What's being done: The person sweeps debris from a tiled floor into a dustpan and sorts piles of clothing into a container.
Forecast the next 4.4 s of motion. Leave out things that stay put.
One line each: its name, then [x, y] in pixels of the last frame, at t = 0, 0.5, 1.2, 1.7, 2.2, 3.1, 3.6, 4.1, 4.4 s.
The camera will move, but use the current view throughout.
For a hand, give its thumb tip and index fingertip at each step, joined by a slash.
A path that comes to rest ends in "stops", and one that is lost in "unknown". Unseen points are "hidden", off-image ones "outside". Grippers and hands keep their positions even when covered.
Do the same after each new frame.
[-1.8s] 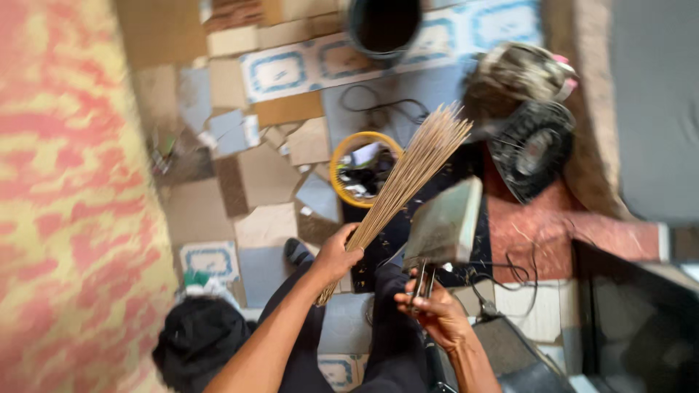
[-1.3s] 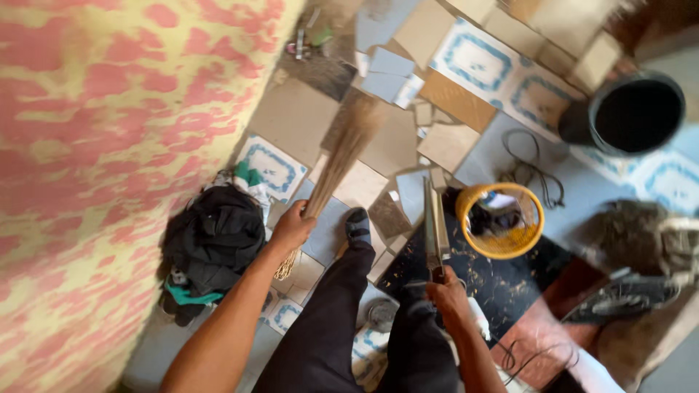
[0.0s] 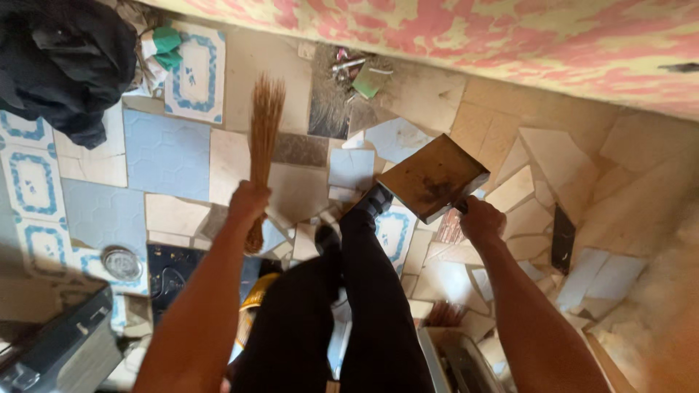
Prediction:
straw hand broom: [261, 156] [281, 146] [294, 124] [328, 129] [346, 143] [314, 142] [345, 132] [347, 149] [330, 144]
metal dustpan: [435, 179] [422, 149] [418, 109] [392, 96] [392, 93] [390, 99] [396, 101] [394, 92] [388, 88]
green card scrap: [370, 81] [370, 81] [370, 81] [370, 81] [383, 85] [390, 96] [395, 99] [392, 98] [392, 94]
small white stick: [349, 64] [349, 64] [349, 64] [349, 64] [358, 69] [372, 78] [380, 80] [381, 66] [382, 57]
left hand: [268, 189]/[262, 197] [286, 185]/[271, 182] [296, 157]/[282, 151] [323, 161]/[312, 155] [335, 179]/[323, 172] [309, 175]/[294, 168] [341, 161]/[331, 156] [338, 181]/[327, 174] [323, 172]/[311, 167]
right hand: [464, 214]/[468, 207] [447, 178]/[452, 170] [447, 130]/[443, 123] [422, 116]/[420, 107] [411, 117]/[417, 107] [407, 108]/[423, 100] [411, 111]/[425, 111] [409, 101]/[417, 101] [408, 99]/[413, 101]

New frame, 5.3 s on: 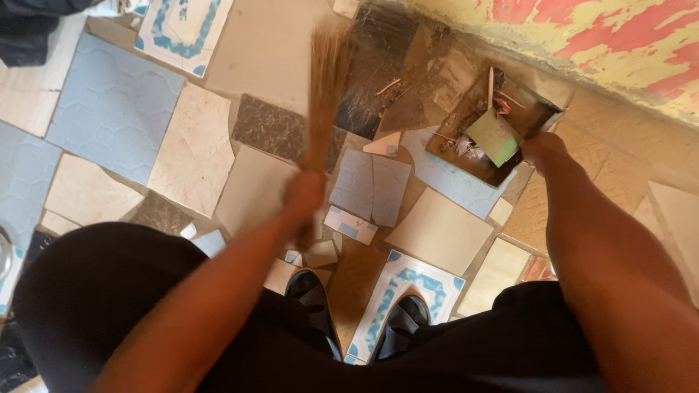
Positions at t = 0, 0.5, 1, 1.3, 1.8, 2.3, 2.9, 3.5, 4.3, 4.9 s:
straw hand broom: [321, 131] [400, 161] [366, 146] [395, 156] [363, 121] [392, 125] [396, 92] [575, 32] outside outside
metal dustpan: [494, 128] [487, 125] [464, 113] [455, 107] [474, 108] [472, 99] [470, 120] [602, 150] [436, 284] outside
green card scrap: [494, 138] [485, 135] [463, 122] [448, 118] [470, 120] [470, 111] [452, 135] [524, 210] [382, 269] outside
small white stick: [490, 87] [482, 86] [460, 73] [447, 59] [477, 68] [467, 62] hidden hidden [533, 345] outside
left hand: [325, 172]/[310, 172] [415, 210]/[394, 208] [363, 190]/[344, 176] [381, 215]/[363, 204] [364, 171]/[337, 158] [378, 169]/[363, 149] [334, 174]/[322, 149] [246, 72]/outside outside [67, 382]/[167, 354]
right hand: [521, 147]/[529, 156] [514, 143]/[527, 151] [492, 135]/[499, 136] [479, 129]/[484, 131] [501, 131]/[504, 146] [501, 111]/[513, 117] [489, 136]/[494, 146] [614, 215]/[606, 226] [381, 328]/[365, 323] outside

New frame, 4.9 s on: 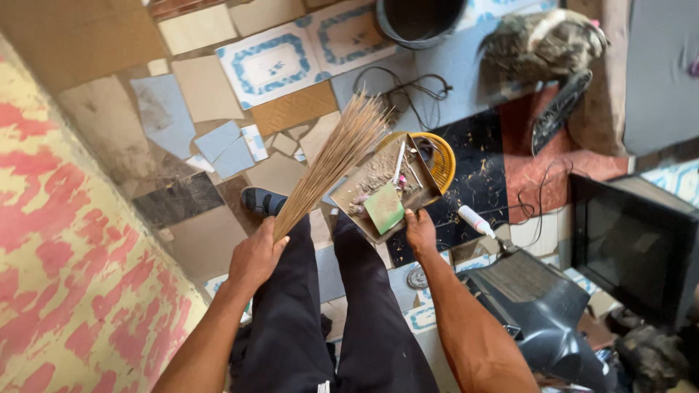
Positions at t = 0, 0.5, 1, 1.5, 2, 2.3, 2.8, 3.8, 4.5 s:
straw hand broom: [319, 177] [376, 190] [381, 190] [367, 195] [353, 197] [337, 199] [246, 222] [136, 210] [147, 212]
metal dustpan: [386, 188] [403, 209] [415, 209] [417, 207] [424, 208] [426, 201] [335, 201] [225, 197] [240, 168]
green card scrap: [384, 207] [406, 199] [417, 170] [417, 170] [417, 170] [417, 170] [417, 170] hidden hidden
small white stick: [399, 162] [412, 171] hidden hidden hidden hidden hidden hidden hidden
left hand: [286, 239]/[271, 219] [350, 240]/[335, 228] [356, 241]/[342, 224] [345, 247]/[330, 233] [334, 247]/[318, 235] [327, 245]/[309, 233] [254, 273]/[238, 269] [162, 237]/[148, 238] [173, 228]/[161, 231]
right hand: [407, 211]/[411, 213] [424, 222]/[426, 230] [446, 225]/[444, 235] [443, 227]/[437, 238] [452, 227]/[444, 238] [439, 222]/[433, 232] [358, 217]/[359, 232] [244, 208]/[256, 206] [258, 181]/[272, 177]

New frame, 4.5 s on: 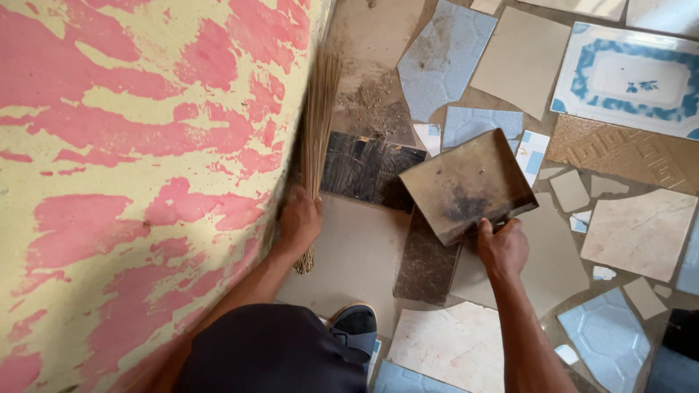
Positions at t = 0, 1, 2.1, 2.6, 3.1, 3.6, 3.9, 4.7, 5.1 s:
straw hand broom: [315, 153] [324, 158] [360, 164] [378, 193] [406, 179] [382, 89] [392, 138] [404, 174] [396, 175]
metal dustpan: [469, 187] [460, 188] [466, 194] [496, 196] [508, 204] [510, 204] [509, 202] [519, 203] [506, 201]
left hand: [322, 197]/[302, 190] [326, 198]/[304, 187] [353, 205]/[340, 200] [407, 229]/[396, 230] [414, 220]/[399, 218] [366, 131]/[351, 111] [369, 177]/[356, 158] [392, 219]/[376, 205] [391, 224]/[375, 215]
right hand: [482, 220]/[505, 229] [483, 230]/[494, 226] [484, 238]/[490, 243] [505, 244]/[510, 250] [517, 254]/[522, 260] [518, 252]/[522, 263] [521, 239]/[529, 268] [534, 233]/[555, 251] [520, 235]/[533, 249]

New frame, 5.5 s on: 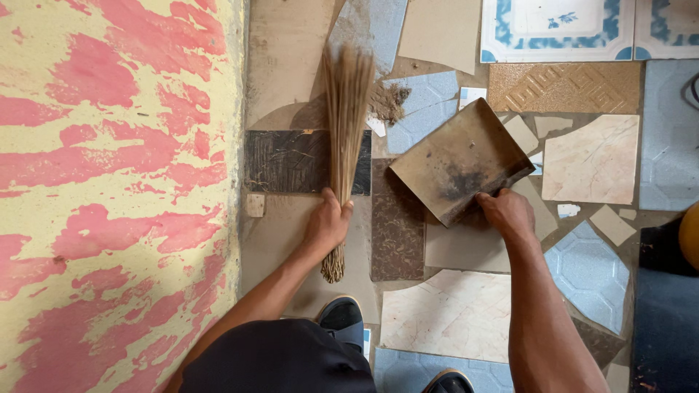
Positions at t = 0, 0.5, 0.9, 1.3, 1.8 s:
straw hand broom: [344, 158] [362, 163] [338, 132] [375, 168] [336, 141]
metal dustpan: [462, 162] [462, 163] [471, 157] [431, 133] [468, 160]
small pile of dirt: [388, 100] [388, 100] [388, 100] [420, 119] [457, 141]
left hand: [348, 203]/[334, 198] [361, 205]/[346, 201] [330, 175]/[315, 164] [355, 218]/[339, 203] [330, 196]/[314, 189]
right hand: [478, 195]/[495, 202] [480, 194]/[497, 203] [494, 183]/[557, 161] [455, 159]/[507, 141] [490, 188]/[528, 175]

